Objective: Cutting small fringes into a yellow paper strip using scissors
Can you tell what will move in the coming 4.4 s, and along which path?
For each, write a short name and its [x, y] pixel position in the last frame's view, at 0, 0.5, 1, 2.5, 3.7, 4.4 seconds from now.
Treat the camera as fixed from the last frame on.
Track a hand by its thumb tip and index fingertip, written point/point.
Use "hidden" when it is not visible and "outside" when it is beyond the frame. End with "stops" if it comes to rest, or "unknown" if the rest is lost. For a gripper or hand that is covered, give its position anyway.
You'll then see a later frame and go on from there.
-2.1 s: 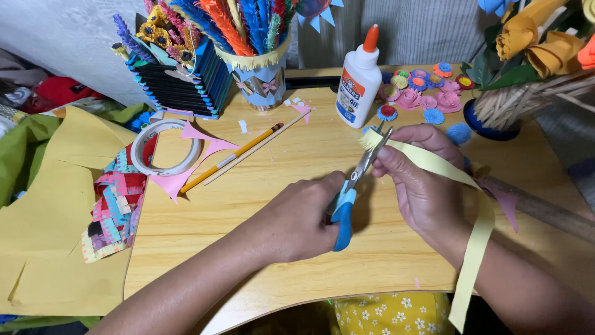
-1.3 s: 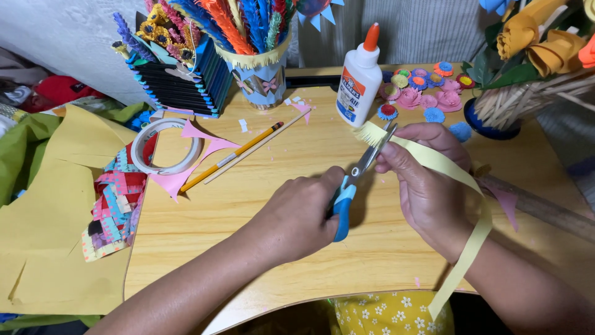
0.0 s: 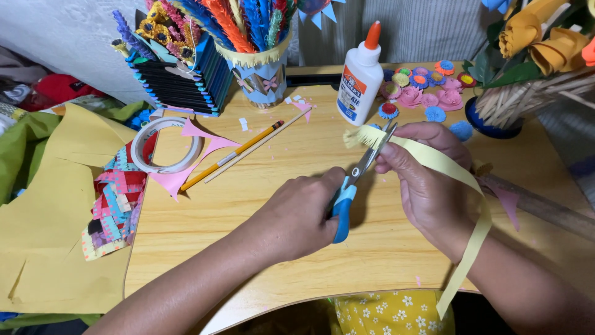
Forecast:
yellow paper strip: [454, 169] [455, 170] [470, 167] stops
left hand: [332, 213]/[340, 202] [333, 213]/[339, 195] [334, 220]/[340, 201] stops
right hand: [385, 145]/[396, 134] [388, 143]/[395, 136] [394, 139]/[400, 134] [396, 148]/[404, 143] stops

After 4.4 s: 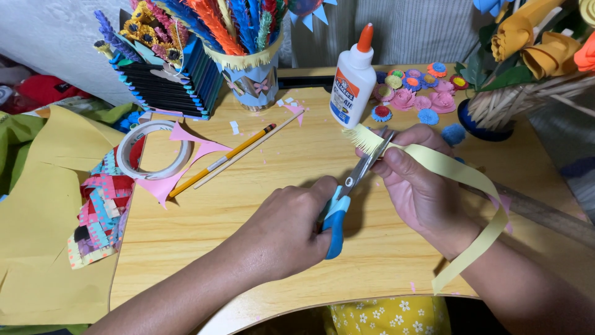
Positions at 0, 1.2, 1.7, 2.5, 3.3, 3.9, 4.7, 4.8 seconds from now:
yellow paper strip: [461, 172] [470, 164] [469, 163] [462, 168] [446, 172] stops
right hand: [390, 153]/[398, 148] [400, 143]/[408, 143] [402, 142]/[409, 141] [390, 152]/[400, 144] [380, 156]/[389, 152] stops

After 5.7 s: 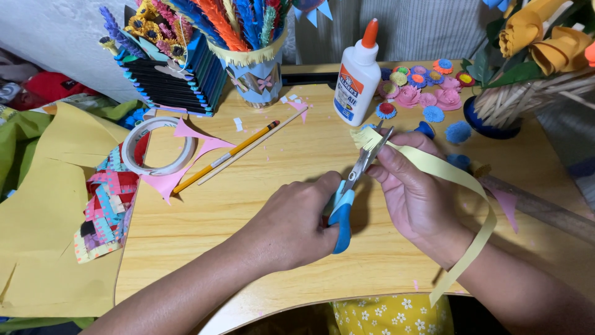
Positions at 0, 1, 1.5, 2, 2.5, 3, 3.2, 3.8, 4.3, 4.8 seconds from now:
right hand: [384, 151]/[393, 145] [384, 152]/[392, 144] [384, 153]/[393, 144] [384, 153]/[392, 148] [383, 154]/[389, 144] [384, 152]/[393, 145] [386, 148]/[391, 144] [385, 145]/[381, 126] [388, 146]/[394, 141] [385, 145]/[385, 130]

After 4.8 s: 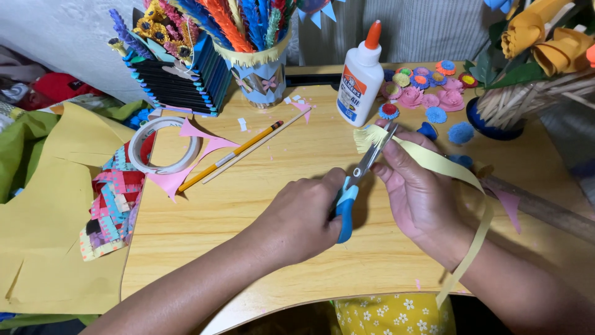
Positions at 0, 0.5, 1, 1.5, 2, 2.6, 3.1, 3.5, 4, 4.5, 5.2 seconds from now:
left hand: [337, 218]/[338, 199] [340, 222]/[340, 201] [343, 223]/[341, 202] [341, 215]/[348, 201] [338, 211]/[342, 199] [343, 215]/[348, 202] stops
right hand: [388, 145]/[388, 129] [389, 147]/[395, 140] [389, 146]/[391, 139] [384, 139]/[392, 137] [386, 136]/[393, 133] stops

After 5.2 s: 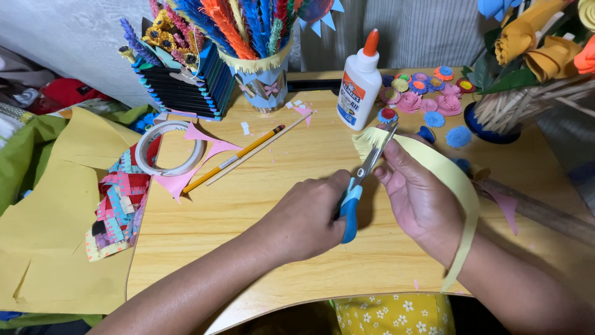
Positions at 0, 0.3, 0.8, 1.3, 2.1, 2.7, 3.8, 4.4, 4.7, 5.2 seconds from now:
right hand: [384, 139]/[391, 135] [381, 141]/[388, 136] [384, 143]/[390, 139] [385, 142]/[387, 141] [387, 138]/[387, 137] [388, 146]/[394, 144] [391, 145]/[396, 145] [390, 145]/[388, 146] stops

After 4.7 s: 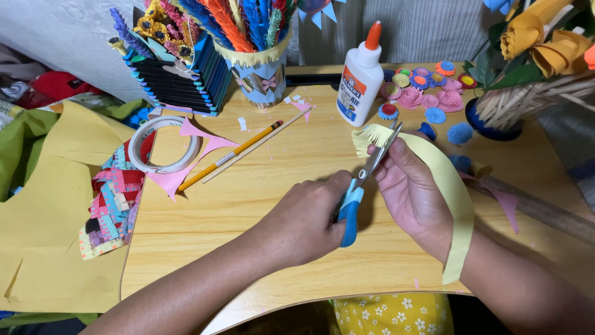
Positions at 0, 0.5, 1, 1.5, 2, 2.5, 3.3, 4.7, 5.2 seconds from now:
blue-handled scissors: [357, 183] [355, 186] [353, 183] [352, 181] [345, 174] [291, 120] [324, 137] [343, 180] [345, 179]
yellow paper strip: [440, 166] [439, 166] [439, 165] [432, 165] [434, 158] [385, 184] [371, 182] [429, 149] [421, 152]
left hand: [340, 214]/[351, 205] [342, 218]/[348, 207] [342, 216]/[347, 203] [343, 216]/[345, 204] [336, 218]/[336, 196] [324, 154]/[311, 123] [332, 181]/[335, 152] [335, 217]/[328, 206] [339, 215]/[332, 202]
right hand: [393, 142]/[389, 142] [390, 143]/[389, 143] [391, 140]/[384, 140] [386, 143]/[394, 134] [387, 142]/[383, 138] [347, 199]/[351, 193] [347, 194]/[347, 165] [384, 139]/[392, 137] [379, 142]/[388, 142]

